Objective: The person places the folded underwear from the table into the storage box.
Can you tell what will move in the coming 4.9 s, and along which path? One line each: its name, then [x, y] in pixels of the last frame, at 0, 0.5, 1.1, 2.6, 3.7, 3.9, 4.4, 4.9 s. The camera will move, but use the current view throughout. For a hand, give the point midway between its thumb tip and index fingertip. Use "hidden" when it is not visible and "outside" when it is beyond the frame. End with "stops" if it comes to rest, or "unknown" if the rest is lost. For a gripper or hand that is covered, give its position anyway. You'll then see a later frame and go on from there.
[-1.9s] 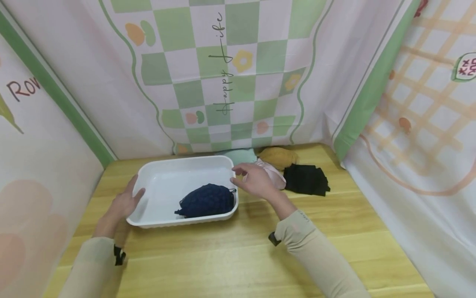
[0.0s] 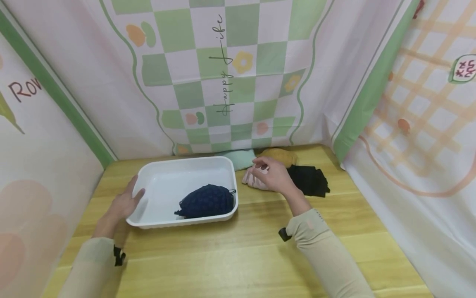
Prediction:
right hand: [261, 166] [267, 165] [270, 165] [277, 169] [277, 174] [276, 175] [277, 179] [277, 182]

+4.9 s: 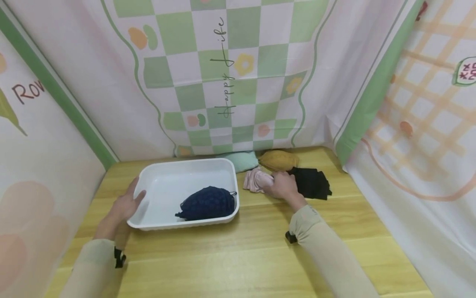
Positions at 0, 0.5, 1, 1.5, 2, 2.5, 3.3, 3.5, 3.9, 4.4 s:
folded pink underwear: [261, 181] [261, 180] [261, 177] [260, 174] [257, 170] [253, 166] [247, 162] [244, 161] [239, 161] [232, 162]
right hand: [278, 184] [277, 186] [277, 183] [276, 181] [273, 176] [270, 173] [263, 170] [261, 169] [256, 169] [251, 170]

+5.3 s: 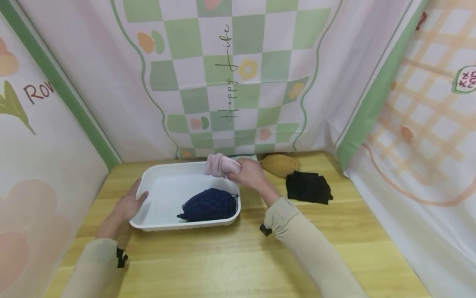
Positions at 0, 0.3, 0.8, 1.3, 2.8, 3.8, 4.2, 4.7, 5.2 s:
folded pink underwear: [223, 166] [219, 168] [214, 169] [210, 175] [206, 181] [210, 182] stops
right hand: [242, 174] [237, 174] [232, 175] [229, 177] [222, 179] [227, 174] [231, 170] [236, 170] [239, 169]

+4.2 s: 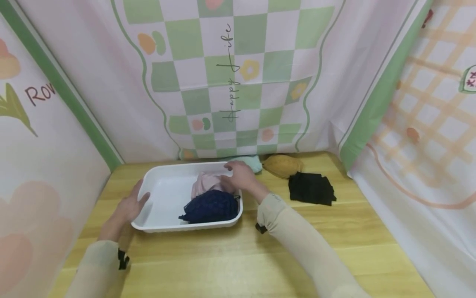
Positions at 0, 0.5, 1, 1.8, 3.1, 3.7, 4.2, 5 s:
right hand: [232, 171] [238, 171] [241, 170] [253, 170] [266, 169] [270, 170] [273, 170] [281, 171]

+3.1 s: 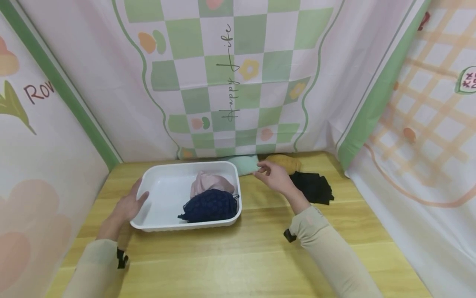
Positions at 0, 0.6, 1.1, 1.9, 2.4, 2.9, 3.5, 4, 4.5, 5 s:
right hand: [265, 169] [269, 169] [272, 169] [280, 170] [286, 171] [291, 170] [295, 170] [300, 171] [305, 173] [307, 175]

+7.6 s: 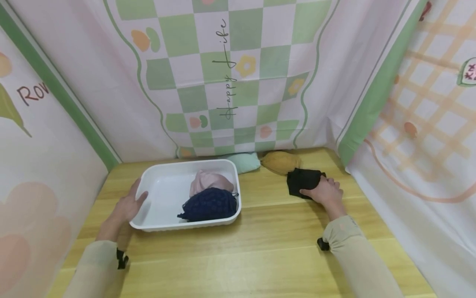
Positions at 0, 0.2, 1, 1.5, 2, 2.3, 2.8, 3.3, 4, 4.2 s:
folded black underwear: [308, 184] [306, 183] [300, 182] [297, 176] [293, 173] [289, 170] [284, 166] [278, 164] [269, 162] [265, 162]
right hand: [320, 184] [320, 184] [315, 185] [312, 181] [308, 178] [305, 177] [300, 171] [294, 167] [285, 168] [282, 169]

